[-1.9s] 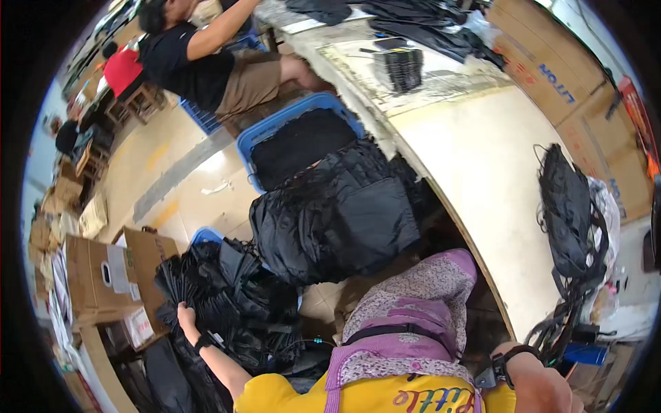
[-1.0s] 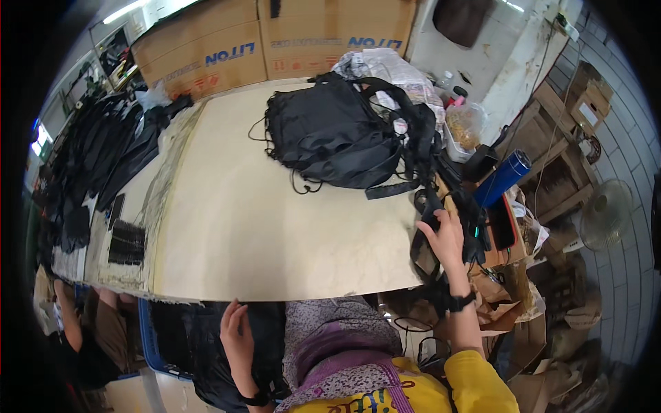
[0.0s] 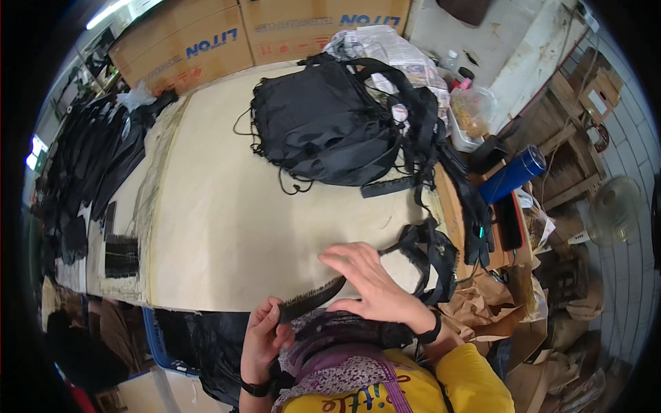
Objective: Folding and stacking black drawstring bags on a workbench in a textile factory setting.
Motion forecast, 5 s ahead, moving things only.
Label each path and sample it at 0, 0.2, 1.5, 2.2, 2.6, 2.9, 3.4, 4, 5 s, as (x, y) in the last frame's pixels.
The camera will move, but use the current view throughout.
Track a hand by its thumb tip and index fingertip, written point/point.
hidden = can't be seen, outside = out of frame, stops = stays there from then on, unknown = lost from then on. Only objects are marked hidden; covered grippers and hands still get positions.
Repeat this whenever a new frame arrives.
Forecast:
black fabric strip: (315, 297) (286, 327) (149, 268) (162, 262) (160, 255) (171, 252) (158, 250) (164, 246) (164, 246)
black drawstring bag: (322, 126) (322, 126) (322, 126) (322, 126) (322, 126) (322, 126) (322, 126) (315, 113) (274, 239)
left hand: (269, 309)/(276, 310) (229, 343)/(232, 334) (145, 321)/(124, 307) (152, 286)/(140, 288) (160, 279)/(155, 272) (144, 262)/(139, 251) (182, 263)/(159, 254) (226, 277)/(207, 252) (279, 272)/(251, 248)
right hand: (331, 290)/(324, 260) (343, 310)/(332, 306) (210, 233)/(217, 232) (204, 276)/(194, 248) (188, 279)/(181, 249) (196, 287)/(190, 254) (206, 247)/(201, 239) (330, 87)/(334, 88) (320, 278)/(312, 252)

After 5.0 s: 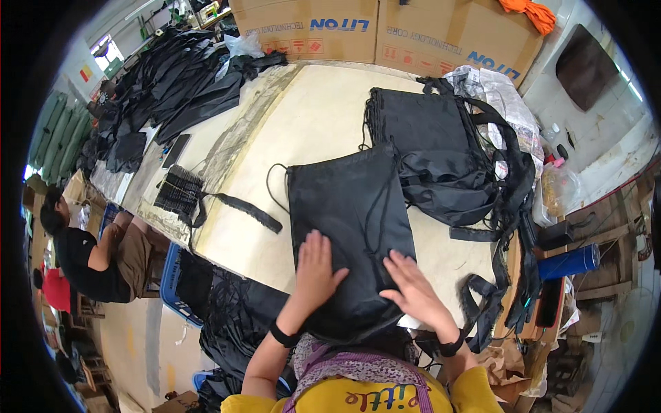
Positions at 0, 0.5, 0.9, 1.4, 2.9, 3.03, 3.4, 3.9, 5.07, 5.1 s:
black drawstring bag: (349, 240) (352, 245) (360, 245) (359, 250) (350, 250) (350, 251) (340, 253) (334, 256) (341, 262) (341, 262)
left hand: (342, 272)/(325, 239) (341, 258)/(328, 226) (363, 283)/(374, 257) (299, 316)/(326, 291) (332, 260)/(324, 252) (330, 255)/(324, 243) (355, 282)/(344, 253) (354, 286)/(338, 264) (316, 287)/(326, 267) (306, 282)/(314, 264)
right hand: (384, 293)/(385, 267) (390, 283)/(385, 260) (400, 314)/(376, 304) (430, 304)/(416, 297) (385, 260)/(397, 268) (380, 265)/(389, 276) (379, 263)/(381, 262) (401, 229)/(411, 219) (373, 322)/(363, 323) (373, 322)/(362, 323)

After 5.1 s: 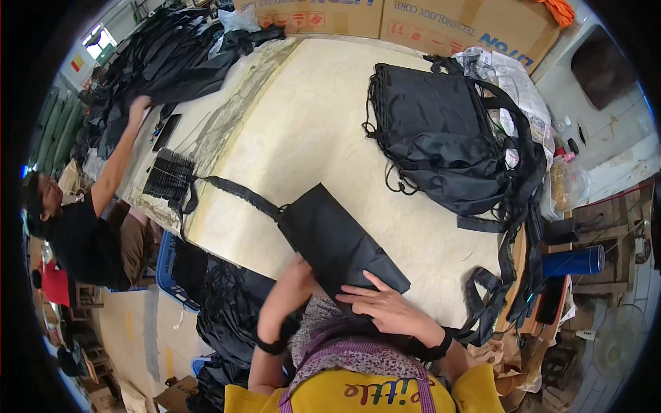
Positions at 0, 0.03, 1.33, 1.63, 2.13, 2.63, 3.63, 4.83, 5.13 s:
black drawstring bag: (341, 251) (342, 251) (329, 246) (208, 186) (205, 193) stops
black drawstring bag: (437, 132) (437, 132) (437, 132) (437, 132) (437, 132) (421, 120) (337, 207) (343, 228) (325, 231)
black drawstring bag: hidden hidden hidden hidden hidden hidden (453, 149) (429, 122) (429, 122)
left hand: (314, 277)/(325, 255) (303, 271)/(311, 252) (321, 267)/(304, 242) (193, 196)/(194, 175) (193, 202)/(187, 177) (264, 243)/(271, 213) (283, 197)/(276, 176) (313, 267)/(332, 240) (291, 274)/(317, 256)
right hand: (373, 313)/(363, 314) (373, 313)/(362, 314) (349, 288)/(351, 254) (390, 269)/(392, 240) (466, 145)/(463, 134) (429, 154)/(425, 155) (437, 229)/(436, 194) (412, 205)/(414, 202) (399, 202)/(412, 192)

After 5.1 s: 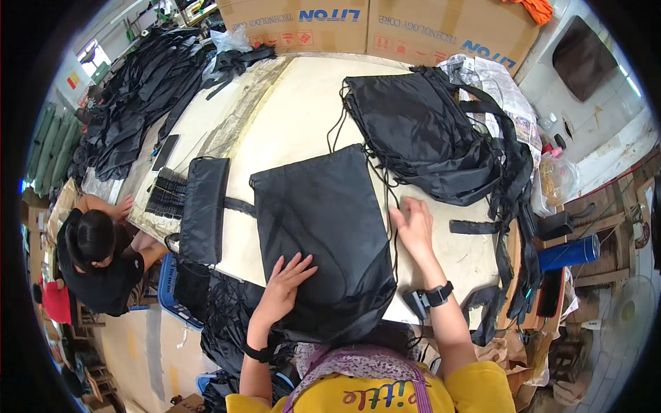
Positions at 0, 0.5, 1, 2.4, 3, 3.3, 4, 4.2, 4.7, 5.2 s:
black drawstring bag: (323, 243) (322, 241) (330, 243) (331, 232) (339, 239) stops
left hand: (293, 286)/(317, 267) (293, 285)/(315, 268) (298, 282)/(320, 266) (293, 265)/(272, 244) (310, 254)/(297, 237) (352, 280)/(334, 248) (358, 272)/(330, 242) (356, 274)/(333, 243) (349, 272)/(328, 243) (353, 271)/(338, 244)
right hand: (393, 211)/(405, 201) (389, 217)/(397, 206) (401, 214)/(402, 207) (385, 262)/(397, 262) (381, 261)/(389, 273) (369, 236)/(367, 216) (398, 215)/(403, 209) (402, 225)/(416, 215) (365, 260)/(365, 256) (405, 220)/(419, 213)

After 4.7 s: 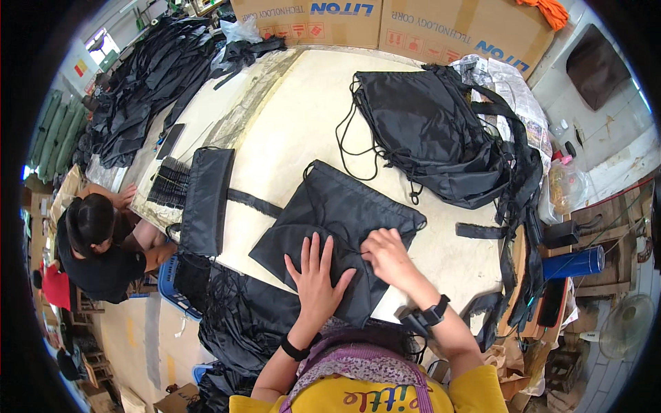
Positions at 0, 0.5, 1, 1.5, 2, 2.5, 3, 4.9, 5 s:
black drawstring bag: (337, 237) (337, 238) (317, 249) (324, 263) (327, 267) (336, 270) (267, 244) (200, 204) (200, 204)
left hand: (352, 271)/(331, 240) (355, 270)/(341, 241) (351, 286)/(335, 254) (296, 288)/(297, 268) (342, 254)/(325, 221) (311, 248)/(289, 222) (252, 262)/(228, 234) (282, 262)/(274, 229) (302, 271)/(296, 239)
right hand: (368, 258)/(368, 255) (411, 221)/(425, 214) (379, 292)/(382, 281) (377, 324)/(363, 324) (359, 334)/(345, 313) (357, 267)/(356, 243) (277, 217)/(278, 201) (449, 157)/(451, 154) (441, 177)/(439, 169)

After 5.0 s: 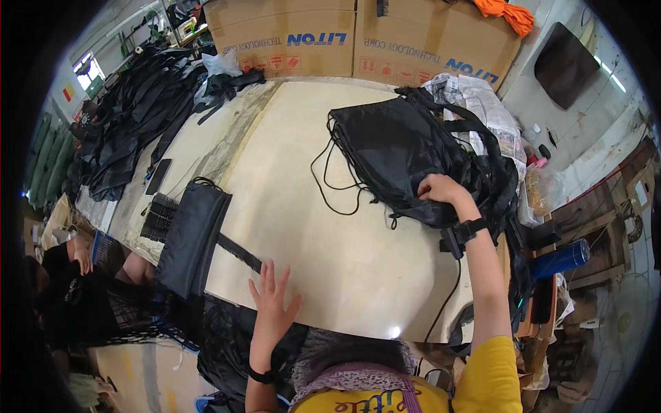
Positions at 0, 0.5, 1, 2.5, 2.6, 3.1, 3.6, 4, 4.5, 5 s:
black drawstring bag: (398, 155) (398, 160) (345, 233) (322, 242) (317, 247) (327, 252) (329, 254) stops
left hand: (295, 298)/(288, 269) (308, 309)/(306, 281) (302, 270)/(335, 261) (354, 285)/(336, 256) (350, 285)/(330, 260) (330, 291)/(321, 262) (337, 303)/(329, 267) unknown
right hand: (421, 197)/(418, 190) (429, 195)/(428, 194) (374, 285)/(381, 279) (374, 267)/(361, 255) (372, 270)/(360, 254) (358, 290)/(348, 275) (374, 230)/(369, 215) (379, 249)/(366, 241) (376, 220)/(374, 216) (409, 297)/(388, 293)

